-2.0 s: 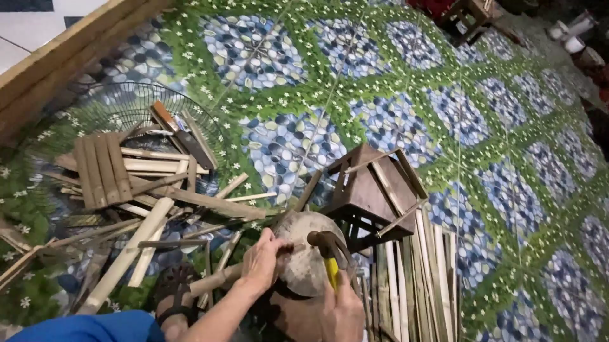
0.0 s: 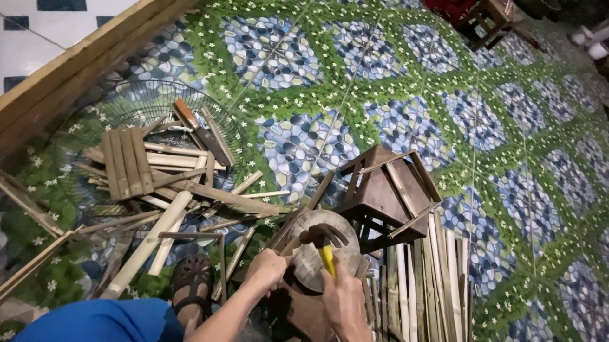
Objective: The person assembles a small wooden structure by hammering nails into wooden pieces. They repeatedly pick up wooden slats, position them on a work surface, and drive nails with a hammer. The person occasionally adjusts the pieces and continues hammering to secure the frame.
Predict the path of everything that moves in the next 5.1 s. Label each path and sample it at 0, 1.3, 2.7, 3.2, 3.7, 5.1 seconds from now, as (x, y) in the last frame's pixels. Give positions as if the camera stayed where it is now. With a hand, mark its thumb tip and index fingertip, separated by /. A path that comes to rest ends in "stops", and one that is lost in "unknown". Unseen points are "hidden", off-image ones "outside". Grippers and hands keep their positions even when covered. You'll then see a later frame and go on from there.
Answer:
claw hammer with yellow and black handle: (328, 260) (323, 265) hidden (334, 273) stops
long bamboo slat: (284, 254) (283, 250) hidden hidden (301, 288) (295, 290)
L-shaped bamboo frame piece: (220, 237) (220, 237) (220, 237) (195, 252) (210, 223) (275, 258)
left hand: (285, 259)/(282, 267) (284, 260)/(284, 274) (217, 234)/(219, 225) (214, 250)/(220, 247) (194, 237)/(210, 216) (279, 255)/(279, 255)

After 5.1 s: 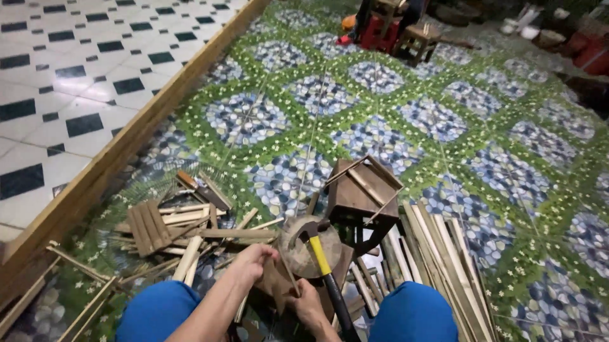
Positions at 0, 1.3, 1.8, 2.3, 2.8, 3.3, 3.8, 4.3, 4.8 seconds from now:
long bamboo slat: (293, 282) (321, 277) (339, 294) (333, 304) (339, 274) (327, 255) (323, 254) (323, 254) (314, 251)
L-shaped bamboo frame piece: (269, 256) (311, 254) (309, 265) (311, 263) (309, 266) (306, 269) (304, 267) (306, 269) (314, 263)
left hand: (275, 257)/(274, 256) (314, 231)/(324, 222) (316, 229)/(321, 232) (308, 242)/(310, 243) (311, 242)/(314, 245) (309, 224)/(317, 229) (304, 224)/(315, 220) (306, 223)/(308, 241) (312, 228)/(311, 214)
right hand: (283, 299)/(289, 292) (323, 288)/(330, 281) (334, 274)/(333, 270) (318, 305)/(325, 294) (328, 284)/(338, 280) (332, 270)/(333, 248) (325, 272)/(327, 247) (323, 271)/(327, 248) (313, 268)/(318, 244)

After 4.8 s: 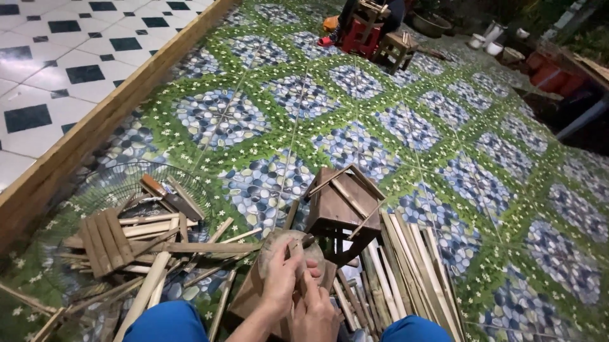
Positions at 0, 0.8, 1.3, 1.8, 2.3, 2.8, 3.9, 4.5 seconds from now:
claw hammer with yellow and black handle: (306, 280) (304, 280) (306, 278) (342, 266) (352, 257) (347, 245) (348, 250) (339, 278)
long bamboo slat: (301, 277) (268, 279) (287, 280) (291, 282) (294, 281) (300, 271) (298, 276) (242, 278)
L-shaped bamboo frame piece: (298, 289) (307, 278) (310, 281) (301, 286) (298, 276) hidden hidden (290, 275)
left hand: (300, 254)/(298, 237) (281, 244)/(278, 239) (302, 247)/(308, 245) (304, 249)/(312, 245) (305, 245)/(310, 244) (291, 245)/(300, 236) (301, 244)/(308, 237) (282, 240)/(278, 237)
right hand: (299, 295)/(304, 268) (310, 297)/(323, 298) (310, 304)/(318, 304) (332, 286)/(332, 287) (355, 274)/(353, 258) (351, 264)/(348, 255) (345, 261)/(352, 261) (339, 287)/(343, 282)

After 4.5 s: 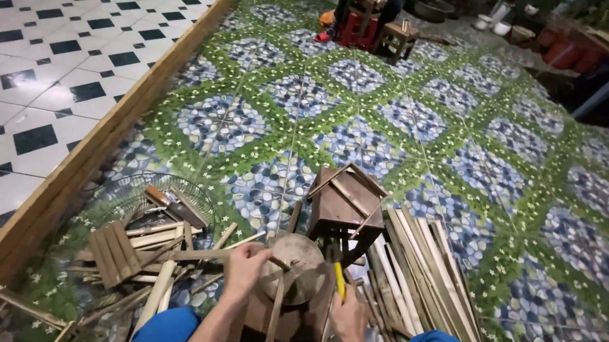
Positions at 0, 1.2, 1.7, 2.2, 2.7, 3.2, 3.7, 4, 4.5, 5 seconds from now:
claw hammer with yellow and black handle: (340, 281) (295, 272) stops
long bamboo slat: (231, 290) (220, 277) (236, 270) (247, 276) (245, 272) (229, 283) (231, 287) (232, 288) (233, 302) (240, 303)
L-shaped bamboo frame piece: (281, 285) (315, 233) (320, 233) (325, 238) (323, 243) (322, 244) (324, 242) (324, 242) (318, 233) (325, 228)
left hand: (271, 249)/(268, 246) (233, 222)/(241, 219) (244, 222)/(251, 216) (250, 247)/(259, 222) (253, 243)/(255, 223) (255, 241)/(254, 230) (252, 243)/(263, 228) (252, 243)/(264, 230) (251, 239)/(256, 231) (252, 248)/(255, 243)
right hand: (338, 292)/(342, 286) (319, 248)/(318, 224) (323, 246)/(321, 223) (330, 248)/(327, 233) (319, 250)/(318, 233) (326, 245)/(323, 236) (328, 243)/(325, 238) (329, 242)/(323, 237) (324, 241)/(324, 230) (325, 245)/(320, 230)

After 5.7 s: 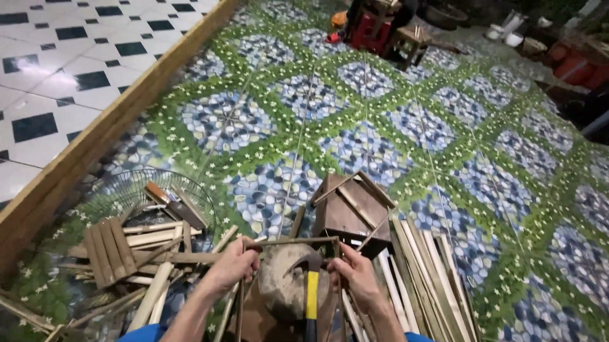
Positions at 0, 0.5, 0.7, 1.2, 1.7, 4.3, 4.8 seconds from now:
long bamboo slat: (241, 302) (248, 311) (274, 328) (287, 327) outside hidden hidden
L-shaped bamboo frame piece: (334, 241) (331, 241) (320, 239) (295, 254) (290, 272) hidden hidden
short bamboo slat: hidden hidden hidden hidden hidden (360, 308) (376, 312)
left hand: (254, 258)/(260, 251) (256, 268)/(255, 257) (267, 282)/(270, 270) (272, 271)/(271, 269) (282, 281)/(288, 297) unknown
right hand: (334, 260)/(333, 241) (333, 256)/(332, 244) (331, 256)/(329, 238) (300, 266)/(302, 243) (292, 269)/(295, 247) (361, 341)/(366, 330) (360, 318)/(365, 318)

